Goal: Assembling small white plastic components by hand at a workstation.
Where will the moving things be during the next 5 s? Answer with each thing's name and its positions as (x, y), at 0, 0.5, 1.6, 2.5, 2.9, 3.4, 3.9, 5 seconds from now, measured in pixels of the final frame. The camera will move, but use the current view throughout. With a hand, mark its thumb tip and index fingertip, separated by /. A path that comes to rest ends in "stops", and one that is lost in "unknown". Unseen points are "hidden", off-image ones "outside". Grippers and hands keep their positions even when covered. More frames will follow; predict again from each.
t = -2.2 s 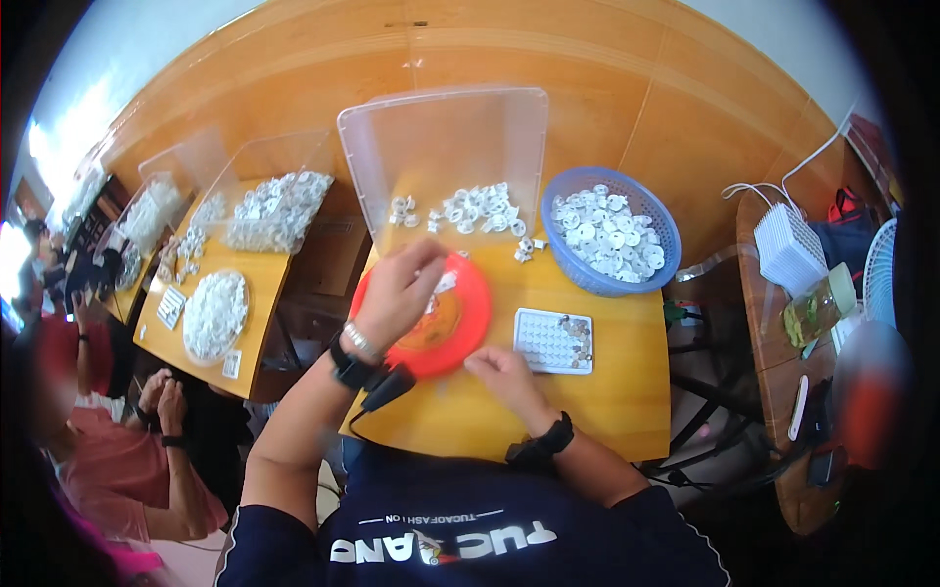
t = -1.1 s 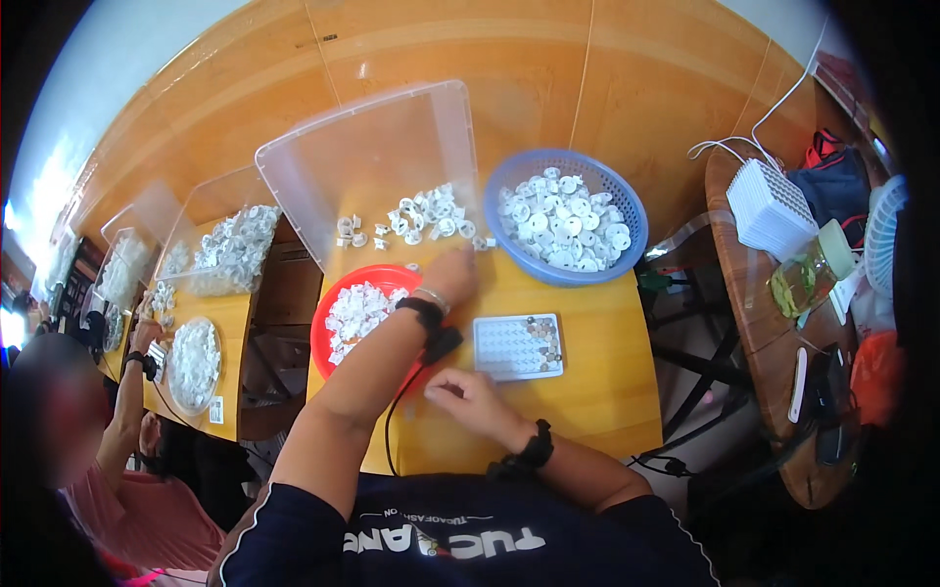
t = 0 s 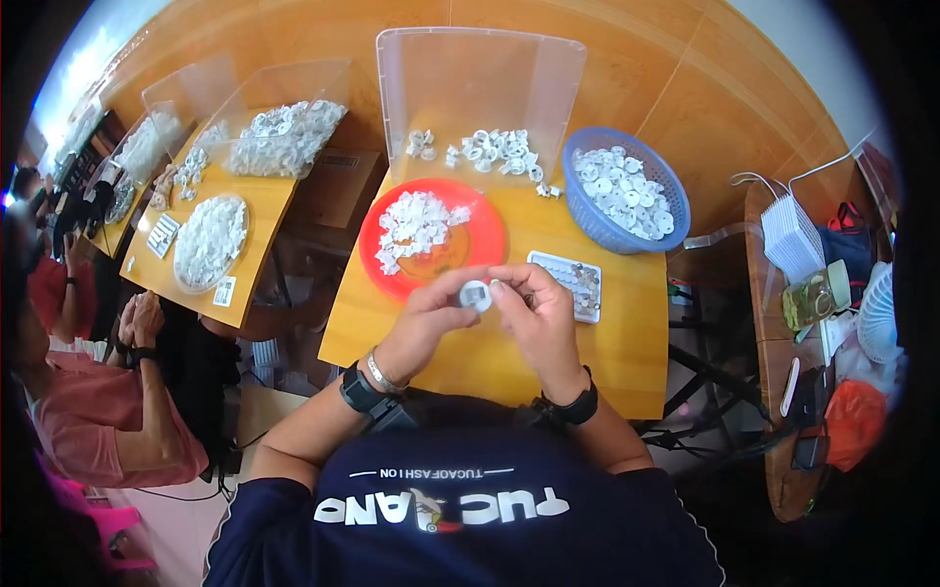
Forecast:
round white plastic housing: (474, 296) (463, 297) hidden (463, 298) (450, 304) (458, 307) (465, 317) (452, 311)
silver button cell battery: hidden hidden hidden hidden (482, 295) (483, 298) hidden (502, 316)
left hand: (473, 308)/(488, 277) (454, 297)/(465, 275) (458, 305)/(473, 302) (455, 307)/(467, 286) (431, 296)/(456, 285) (437, 305)/(464, 296) (452, 312)/(464, 310) (436, 302)/(450, 301)
right hand: (495, 286)/(492, 277) (483, 303)/(480, 297) (480, 310)/(477, 309) (479, 305)/(477, 307) (489, 298)/(486, 290) (488, 299)/(484, 295) (477, 320)/(483, 317) (502, 311)/(493, 303)

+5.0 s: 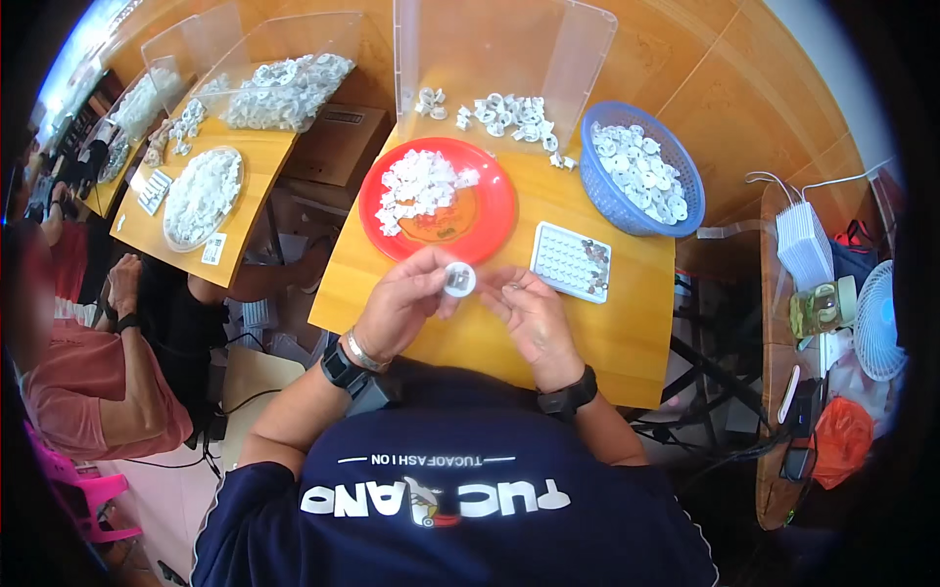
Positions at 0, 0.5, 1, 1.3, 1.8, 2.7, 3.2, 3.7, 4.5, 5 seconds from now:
round white plastic housing: (458, 279) (442, 279) (446, 279) (459, 281) (466, 281) (471, 294) (468, 297) (465, 296) (462, 290) (461, 285)
silver button cell battery: (507, 288) (496, 287) (493, 280) (491, 262) (472, 280) hidden hidden hidden hidden hidden
left hand: (440, 268)/(455, 268) (424, 270)/(441, 269) (426, 269)/(441, 270) (439, 271)/(455, 271) (451, 280)/(465, 274) (461, 301)/(473, 293) (460, 295)/(472, 295) (459, 292)/(469, 292) (450, 282)/(462, 283) (448, 278)/(459, 279)
right hand: (507, 283)/(498, 274) (503, 278)/(483, 274) (501, 276)/(491, 277) (493, 266)/(498, 264) (474, 291)/(486, 281) (473, 303)/(486, 295) (472, 290)/(484, 284) (473, 287)/(479, 279) (464, 285)/(466, 283) (473, 283)/(473, 277)

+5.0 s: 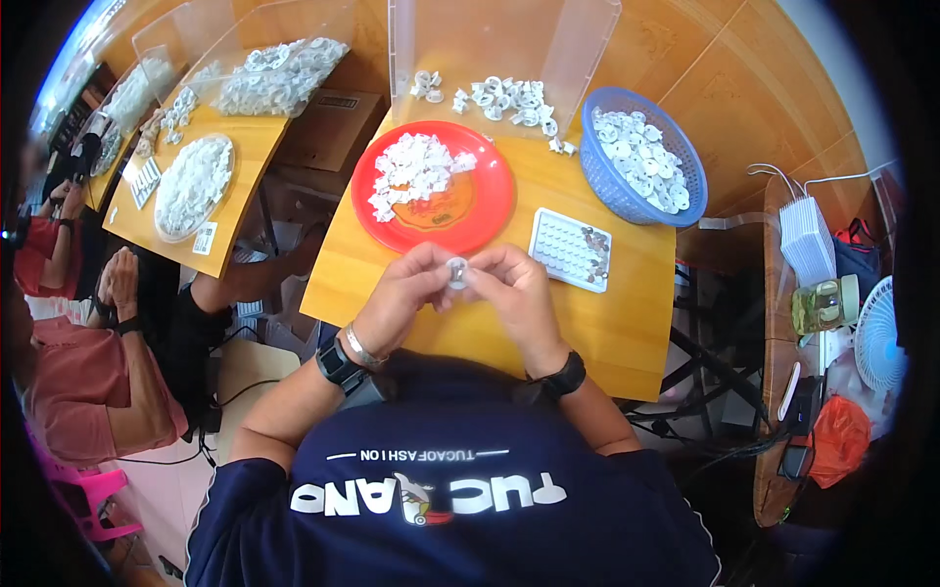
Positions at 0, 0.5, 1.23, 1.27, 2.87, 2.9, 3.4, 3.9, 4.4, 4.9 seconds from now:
round white plastic housing: (457, 273) (467, 278) (460, 276) (460, 277) (461, 276) (461, 276) (460, 271) (472, 261) (455, 264) (439, 260)
left hand: (443, 266)/(455, 267) (456, 282)/(470, 275) (441, 268)/(462, 271) (442, 268)/(463, 272) (448, 264)/(467, 268) (449, 264)/(467, 268) (445, 260)/(458, 265) (444, 266)/(465, 256) (449, 263)/(460, 260) (425, 251)/(439, 255)
right hand: (469, 272)/(469, 265) (473, 271)/(476, 265) (465, 278)/(467, 267) (465, 278)/(466, 267) (474, 272)/(469, 259) (474, 272)/(469, 259) (465, 278)/(465, 258) (472, 274)/(479, 256) (462, 280)/(465, 265) (472, 268)/(471, 241)

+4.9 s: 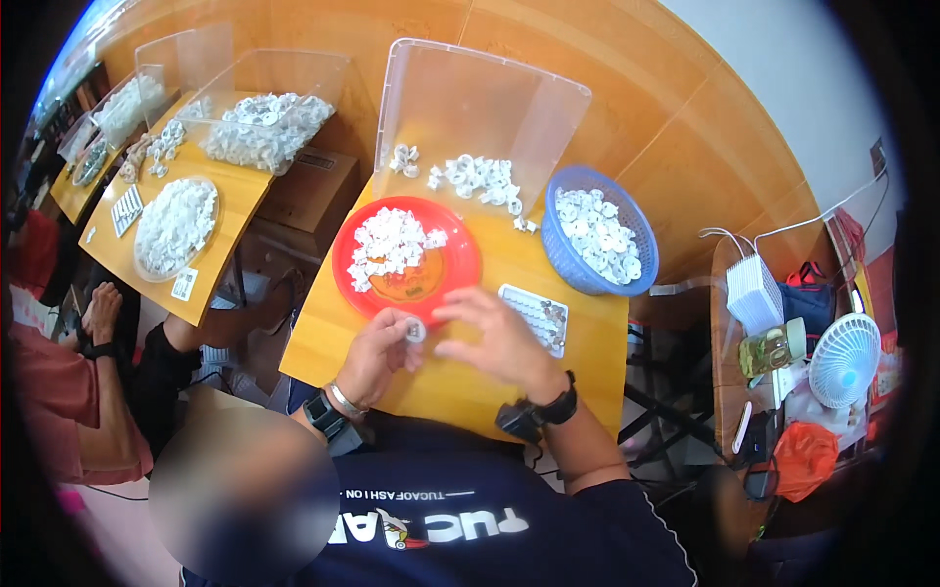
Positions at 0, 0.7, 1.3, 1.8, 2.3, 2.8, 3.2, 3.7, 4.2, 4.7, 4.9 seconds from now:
round white plastic housing: (414, 330) (388, 331) (384, 323) (410, 330) (416, 337) (416, 339) (421, 345) (430, 338) (426, 332) (436, 332) (434, 333)
small white plastic cover: hidden hidden (434, 280) (422, 318) (418, 327) (417, 332) (420, 338) (430, 336) (426, 330) (436, 330) (435, 332)
left hand: (402, 321)/(414, 325) (375, 323)/(391, 327) (365, 311)/(388, 321) (387, 315)/(413, 322) (395, 319)/(417, 331) (400, 324)/(418, 331) (405, 331)/(422, 335) (420, 334)/(429, 332) (422, 340)/(426, 330) (427, 340)/(429, 329) (419, 347)/(421, 319)
right hand: (446, 340)/(445, 315) (452, 238)/(449, 233) (441, 275)/(438, 270) (433, 315)/(426, 307) (433, 328)/(428, 327) (434, 333)/(432, 332) (438, 339)/(434, 339) (440, 338)/(444, 329) (437, 340)/(442, 330) (443, 335)/(450, 326) (453, 329)/(455, 317)

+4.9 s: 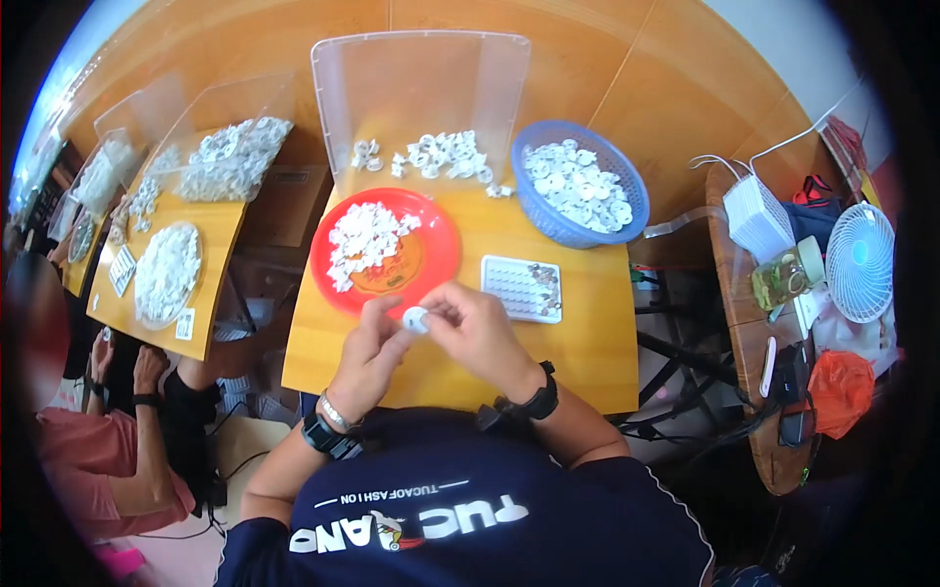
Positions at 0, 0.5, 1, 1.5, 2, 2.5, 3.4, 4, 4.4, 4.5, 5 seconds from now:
round white plastic housing: hidden hidden hidden (466, 178) (428, 296) (421, 324) (419, 327) (396, 323) (394, 326) stops
left hand: (403, 336)/(401, 308) (389, 333)/(390, 309) (382, 334)/(386, 316) (387, 337)/(394, 321) (394, 300)/(416, 299) (405, 316)/(407, 319) (398, 327)/(412, 318) (371, 319)/(394, 316) (371, 324)/(391, 320) stops
right hand: (433, 312)/(433, 299) (565, 166)/(567, 159) (475, 164)/(472, 161) (474, 175)/(468, 166) (433, 309)/(424, 277) (421, 345)/(416, 308) (411, 350)/(429, 310) (540, 264)/(543, 262) stops

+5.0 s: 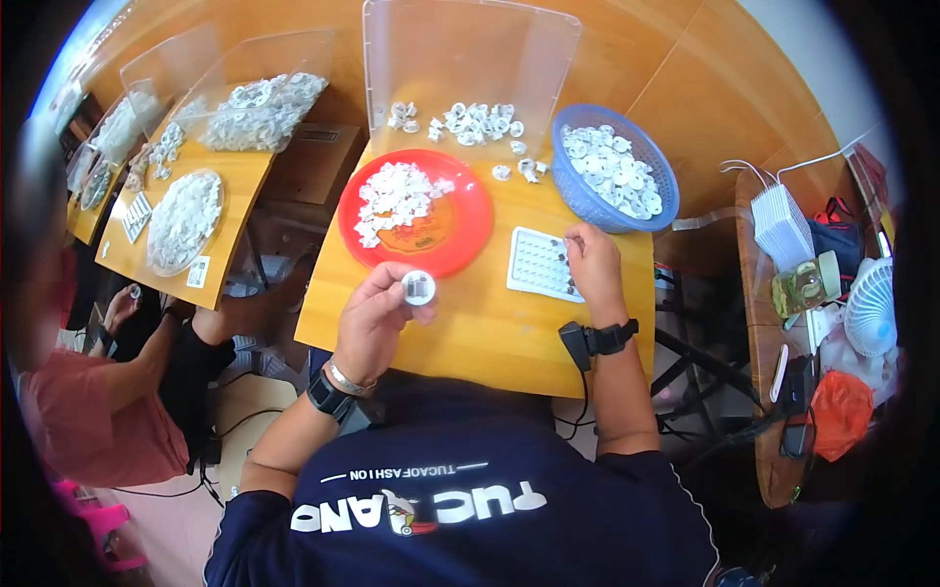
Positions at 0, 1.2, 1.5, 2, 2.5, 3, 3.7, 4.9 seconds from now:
round white plastic housing: (417, 288) (441, 302) (441, 296) (443, 296) (445, 299) (445, 300) (433, 293) (440, 297)
silver button cell battery: hidden (461, 294) (463, 287) (448, 292) (448, 296) (445, 300) (433, 292) hidden
left hand: (397, 283)/(416, 280) (416, 293)/(442, 292) (417, 290)/(440, 287) (427, 291)/(443, 287) (436, 302)/(446, 294) (431, 294)/(442, 292) (413, 286)/(431, 287) (426, 290)/(439, 290)
right hand: (569, 242)/(569, 237) (460, 300)/(451, 293) (470, 288)/(472, 283) (462, 298)/(465, 291) (458, 298)/(465, 294) (461, 287)/(467, 292) (553, 240)/(557, 242) (462, 290)/(461, 281)

